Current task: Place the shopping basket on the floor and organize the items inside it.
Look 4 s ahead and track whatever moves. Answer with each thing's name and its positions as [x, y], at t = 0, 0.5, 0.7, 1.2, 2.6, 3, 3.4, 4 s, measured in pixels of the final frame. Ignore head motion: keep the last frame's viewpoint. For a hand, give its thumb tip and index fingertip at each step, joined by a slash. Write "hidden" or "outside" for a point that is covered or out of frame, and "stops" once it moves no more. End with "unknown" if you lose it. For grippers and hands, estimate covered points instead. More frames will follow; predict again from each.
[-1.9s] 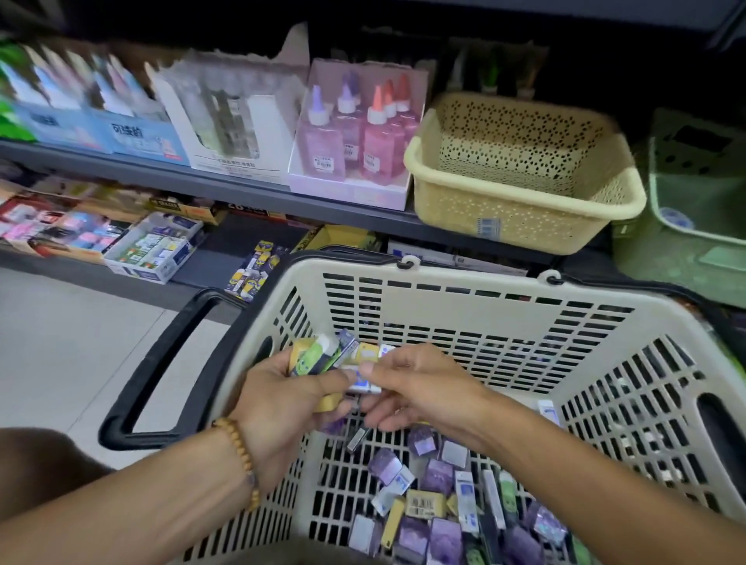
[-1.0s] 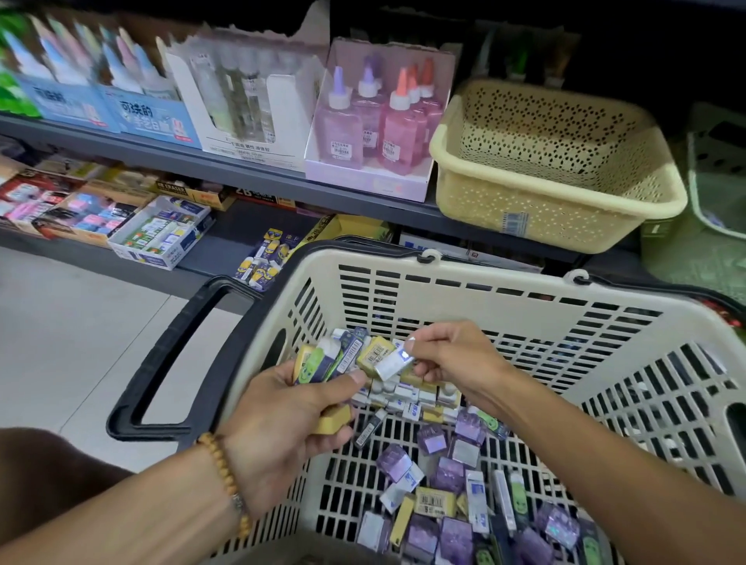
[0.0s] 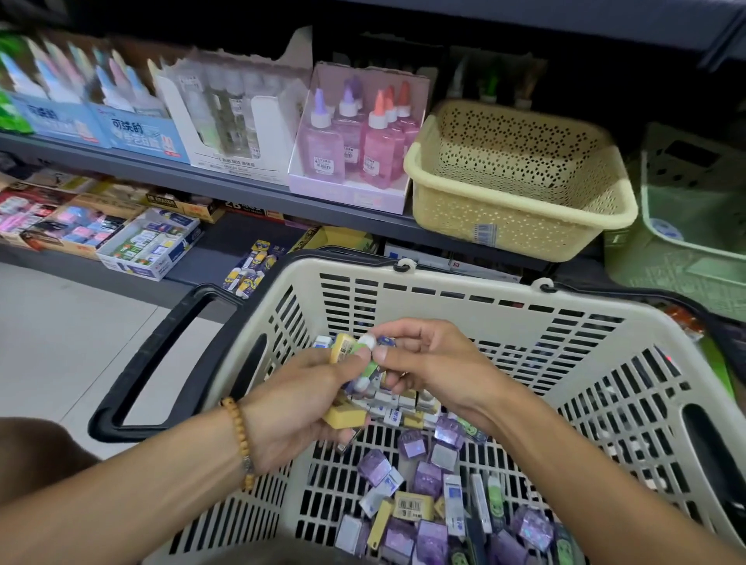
yellow eraser with dark print: [345, 416] [339, 396] [348, 401] [353, 403] [438, 392] [487, 396] [471, 382] [473, 373]
green and black eraser: hidden hidden hidden [406, 369] hidden [450, 389] stops
left hand: [375, 347]/[374, 370] [350, 361]/[352, 364] [365, 370]/[367, 373] [375, 367]/[374, 372] [419, 444]/[415, 404] [373, 536]/[432, 497] [350, 518]/[438, 506] [408, 514]/[436, 476]
right hand: [370, 358]/[365, 339] [399, 357]/[395, 348] [379, 335]/[375, 354] [419, 362]/[417, 362] [440, 395]/[441, 398] [484, 392]/[493, 406] [471, 376]/[478, 389] [475, 365]/[477, 376]

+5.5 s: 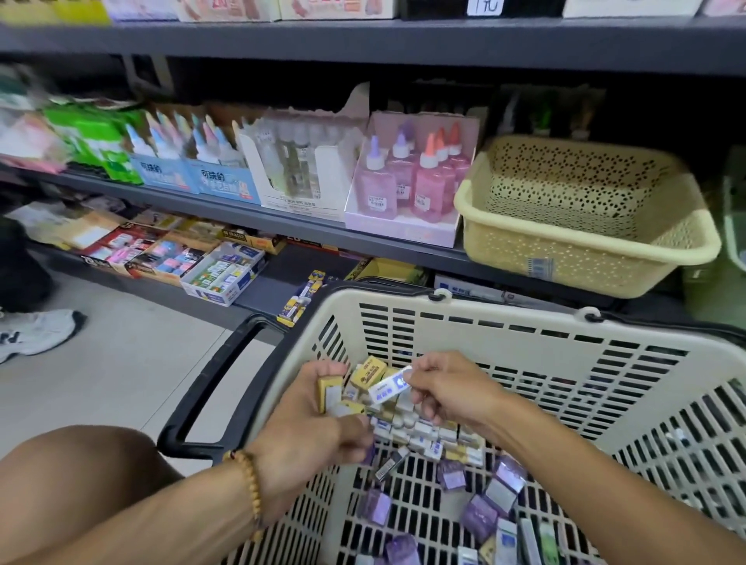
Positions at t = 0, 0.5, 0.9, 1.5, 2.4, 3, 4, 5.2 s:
white eraser with blue label: [390, 386] [371, 378] [373, 387] hidden hidden hidden hidden hidden
yellow eraser with white label: [330, 394] [334, 381] [317, 402] [323, 393] [385, 374] stops
yellow eraser with white label: [347, 410] [357, 402] [341, 421] [348, 417] [361, 402] [513, 459] [535, 435] [534, 432]
left hand: [369, 437]/[357, 373] [360, 413]/[358, 355] [347, 428]/[340, 370] [350, 424]/[343, 363] [366, 405]/[373, 411] [404, 473]/[398, 451] [481, 563]/[511, 558] outside
right hand: [405, 377]/[402, 385] [380, 368]/[377, 392] [353, 409]/[381, 380] [391, 369]/[390, 386] [399, 360]/[393, 375] [502, 428]/[507, 440] [528, 400]/[531, 411] [529, 399]/[531, 408]

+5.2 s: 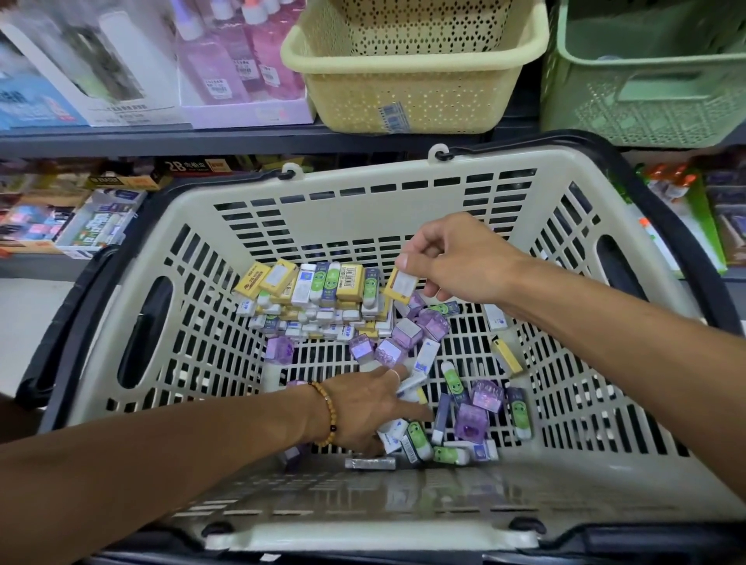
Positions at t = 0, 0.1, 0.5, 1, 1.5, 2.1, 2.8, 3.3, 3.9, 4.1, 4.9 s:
yellow eraser with white label: [402, 283] [402, 282] [403, 274] [317, 276] [301, 273] [283, 270] [283, 270] [283, 270] [283, 270] [283, 270] hidden
bunch of assorted erasers: [399, 425] [402, 420] [402, 390] [277, 363] [256, 323] [255, 330] [220, 313] [211, 311] [243, 299] [246, 297] [218, 321]
pair of green and black erasers: hidden hidden hidden hidden hidden [332, 246] [347, 279] [317, 277] [310, 275] stops
yellow eraser with barcode: hidden hidden hidden [309, 370] [296, 339] hidden hidden hidden [334, 261] [356, 276] hidden
left hand: [377, 433]/[432, 406] [378, 427]/[436, 411] [404, 420]/[418, 366] [296, 368]/[337, 349] [249, 313]/[301, 313] [292, 329]/[301, 299] [254, 298]/[256, 273] [242, 289]/[247, 265] [276, 288]/[275, 265] [269, 298]/[270, 279] [226, 325]/[235, 314]
right hand: [394, 254]/[400, 263] [394, 254]/[400, 263] [400, 246]/[404, 256] [317, 258]/[317, 267] [270, 240]/[253, 227] [324, 223]/[324, 223] [328, 264]/[347, 266] [303, 294]/[315, 265] [334, 251]/[330, 264] [355, 261]/[360, 274] [268, 260]/[269, 269]

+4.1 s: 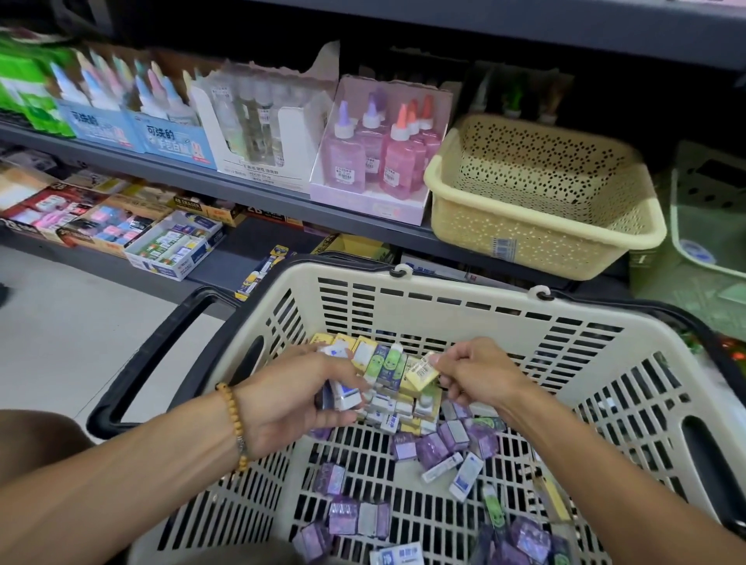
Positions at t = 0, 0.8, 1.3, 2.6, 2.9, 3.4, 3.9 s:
bunch of assorted erasers: [339, 380] [303, 395] [310, 380] hidden hidden hidden hidden
white eraser with blue label: hidden [347, 356] [311, 345] stops
bunch of green and white erasers: hidden hidden hidden [465, 472] [480, 478] [502, 509] [461, 519]
left hand: [363, 388]/[364, 366] [311, 402]/[319, 391] [324, 389]/[330, 386] [461, 492]/[466, 438] [484, 492]/[497, 439] [474, 526]/[531, 526] [462, 564]/[489, 509]
right hand: [430, 360]/[431, 374] [354, 340]/[352, 349] [313, 358]/[317, 372] [530, 376]/[539, 383] [543, 370]/[547, 377] [540, 376]/[543, 381] [539, 379]/[541, 380]

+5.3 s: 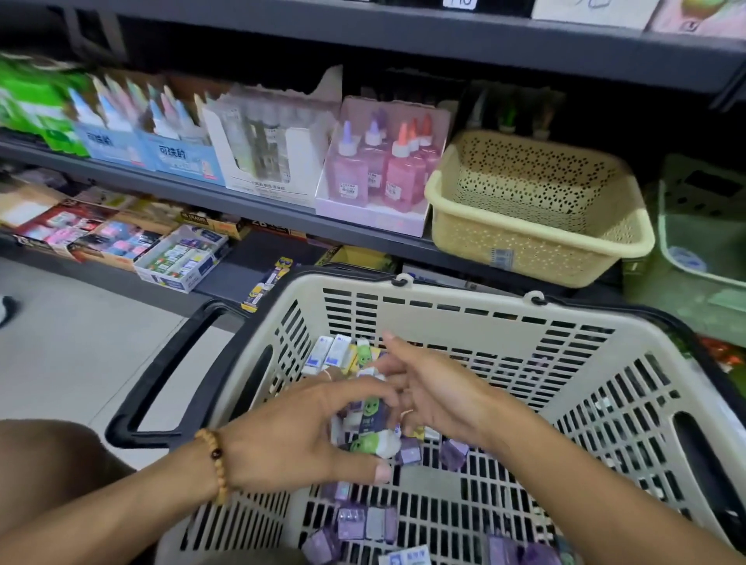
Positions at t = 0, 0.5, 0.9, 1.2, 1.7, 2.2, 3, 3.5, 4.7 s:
bunch of green and white erasers: [371, 425] [343, 363] [328, 361] [319, 356] [326, 348] [336, 353] [354, 376] hidden hidden
white eraser with blue label: hidden [356, 359] [398, 360] [374, 359] [370, 358] stops
white eraser with blue label: hidden hidden hidden hidden [351, 369] [383, 362] stops
green and black eraser: hidden hidden hidden hidden hidden hidden hidden [407, 397] [527, 399]
white eraser with blue label: [404, 557] [404, 557] [404, 557] [404, 557] [404, 557] [404, 557] [404, 557] [404, 557] outside
left hand: [395, 474]/[410, 402] [351, 333]/[375, 333] [331, 349]/[346, 347] [326, 351]/[338, 339] [345, 347]/[355, 339] [345, 344]/[355, 354] [361, 373]/[356, 361] [411, 415]/[406, 408] outside
right hand: [377, 336]/[359, 380] [360, 350]/[351, 360] [403, 347]/[400, 358] [383, 359]/[384, 364] [368, 361]/[364, 369] [400, 357]/[391, 358] [419, 364]/[412, 368] [405, 391]/[405, 391] [529, 376]/[534, 383]

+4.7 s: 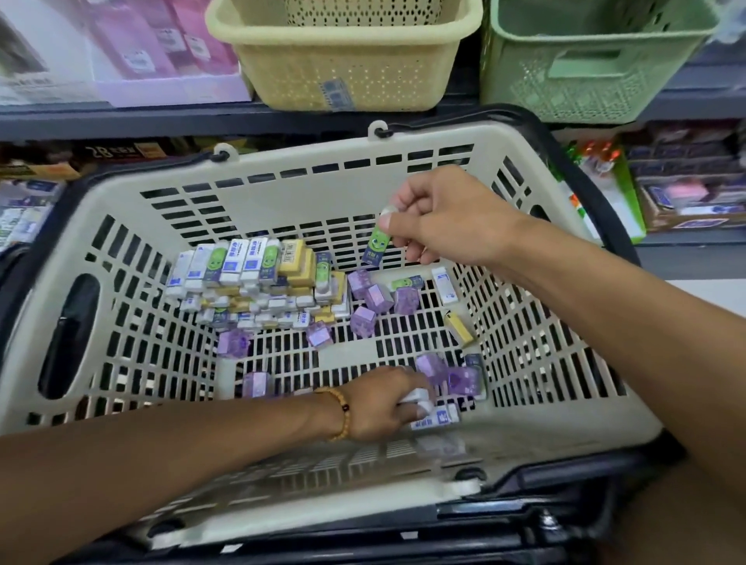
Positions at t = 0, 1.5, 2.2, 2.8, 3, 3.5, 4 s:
green and black eraser: [378, 241] [287, 255] hidden hidden hidden hidden hidden
white eraser with blue label: [416, 401] [229, 282] [171, 268] stops
green and black eraser: hidden [220, 334] [150, 303] [199, 259] [193, 261] stops
white eraser with blue label: [435, 416] [208, 296] [140, 310] [172, 309] [179, 304] [371, 224] [424, 188]
left hand: [428, 405]/[429, 404] [242, 297]/[240, 304] [177, 319]/[183, 308] [153, 301]/[168, 299] [160, 296]/[176, 299] [340, 287]/[342, 286] [426, 288]/[408, 274]
right hand: [377, 217]/[388, 224] [294, 230]/[291, 240] [198, 247]/[182, 258] [209, 245]/[205, 252] [202, 236]/[201, 253] [375, 202]/[376, 214] [436, 157]/[442, 174]

